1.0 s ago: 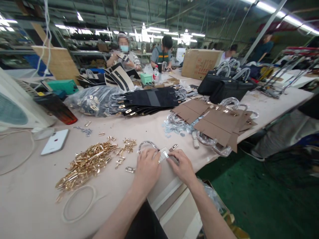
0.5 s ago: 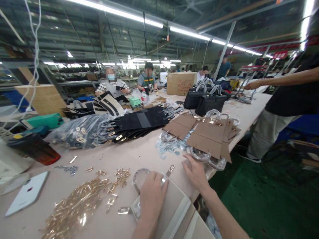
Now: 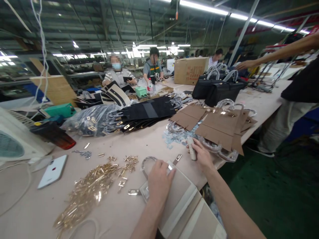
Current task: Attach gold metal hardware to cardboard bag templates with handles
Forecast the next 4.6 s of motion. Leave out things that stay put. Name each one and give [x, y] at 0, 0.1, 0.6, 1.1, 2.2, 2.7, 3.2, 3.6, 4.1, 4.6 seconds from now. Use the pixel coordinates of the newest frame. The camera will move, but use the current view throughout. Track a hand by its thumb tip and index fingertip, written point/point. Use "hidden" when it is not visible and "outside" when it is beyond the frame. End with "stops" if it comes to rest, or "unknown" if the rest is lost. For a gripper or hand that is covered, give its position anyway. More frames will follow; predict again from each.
beige bag template with wrapped handle: [183, 208] [183, 208] [176, 208] [173, 211] [168, 177] [170, 187] [172, 198] [174, 210] [178, 208] [177, 211]
hand tool with tape-wrapped handle: [192, 149] [187, 149] [179, 156] [179, 161] [180, 167] [179, 165] [179, 163] [179, 162] [170, 155] [168, 157]
left hand: [173, 169]/[169, 167] [173, 169]/[170, 167] [169, 171]/[170, 166] [168, 169]/[168, 167] [165, 168]/[167, 168] unknown
right hand: [192, 143]/[191, 138] [190, 141]/[187, 138] [182, 146]/[180, 149] [180, 149]/[176, 152] [184, 155]/[179, 164] [180, 154]/[174, 162] [171, 151]/[167, 161] [182, 147]/[178, 153] [167, 141]/[166, 148] [159, 141]/[160, 149]

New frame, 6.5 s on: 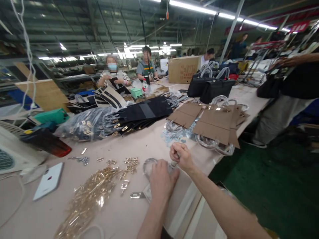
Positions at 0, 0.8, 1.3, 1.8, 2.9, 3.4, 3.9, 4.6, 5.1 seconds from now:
beige bag template with wrapped handle: [182, 208] [179, 206] [180, 204] [182, 204] [187, 205] [186, 214] [186, 209] [178, 214] [178, 212]
hand tool with tape-wrapped handle: [176, 158] [171, 160] [179, 158] [175, 161] [192, 160] [193, 163] [185, 167] [167, 174] [163, 175]
left hand: [175, 170]/[169, 167] [174, 170]/[168, 166] [175, 170]/[169, 167] [175, 171]/[169, 166] [178, 172]/[169, 164] [153, 182]/[152, 174] [162, 181]/[163, 175] stops
right hand: [173, 144]/[173, 153] [167, 147]/[168, 156] [179, 144]/[178, 153] [172, 150]/[173, 159] [192, 146]/[192, 154] [193, 148]/[195, 155] [182, 152]/[184, 160] [171, 159]/[171, 170] [164, 164]/[165, 173]

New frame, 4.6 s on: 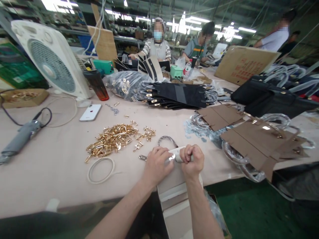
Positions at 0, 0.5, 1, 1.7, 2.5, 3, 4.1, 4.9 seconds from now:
hand tool with tape-wrapped handle: [184, 157] [180, 155] [179, 153] [177, 150] [185, 148] [181, 148] stops
left hand: [172, 160]/[174, 156] [172, 158]/[173, 156] [171, 160]/[172, 157] [172, 161]/[173, 154] [172, 156]/[174, 152] [175, 159]/[177, 152] [178, 164]/[175, 151] [178, 164]/[174, 155]
right hand: [195, 147]/[190, 156] [187, 147]/[183, 156] unknown

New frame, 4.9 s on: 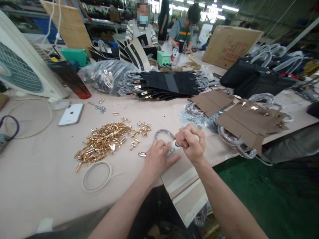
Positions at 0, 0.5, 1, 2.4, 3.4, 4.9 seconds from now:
hand tool with tape-wrapped handle: [181, 142] [179, 149] [175, 151] [173, 145] [215, 157] [161, 154]
left hand: [178, 155]/[173, 147] [179, 157]/[173, 146] [171, 154]/[170, 152] [176, 155]/[171, 150] [170, 165]/[165, 142] [163, 163]/[163, 156]
right hand: [182, 133]/[183, 143] [187, 141]/[188, 150] [168, 145]/[171, 153] [167, 136]/[172, 145] [235, 143]/[228, 153] [164, 139]/[161, 150]

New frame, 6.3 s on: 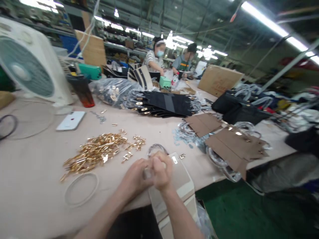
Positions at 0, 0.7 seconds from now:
hand tool with tape-wrapped handle: [151, 172] [202, 148]
left hand: [154, 177]/[153, 170] [155, 178]/[154, 162]
right hand: [152, 157]/[153, 170] [196, 143]/[195, 147]

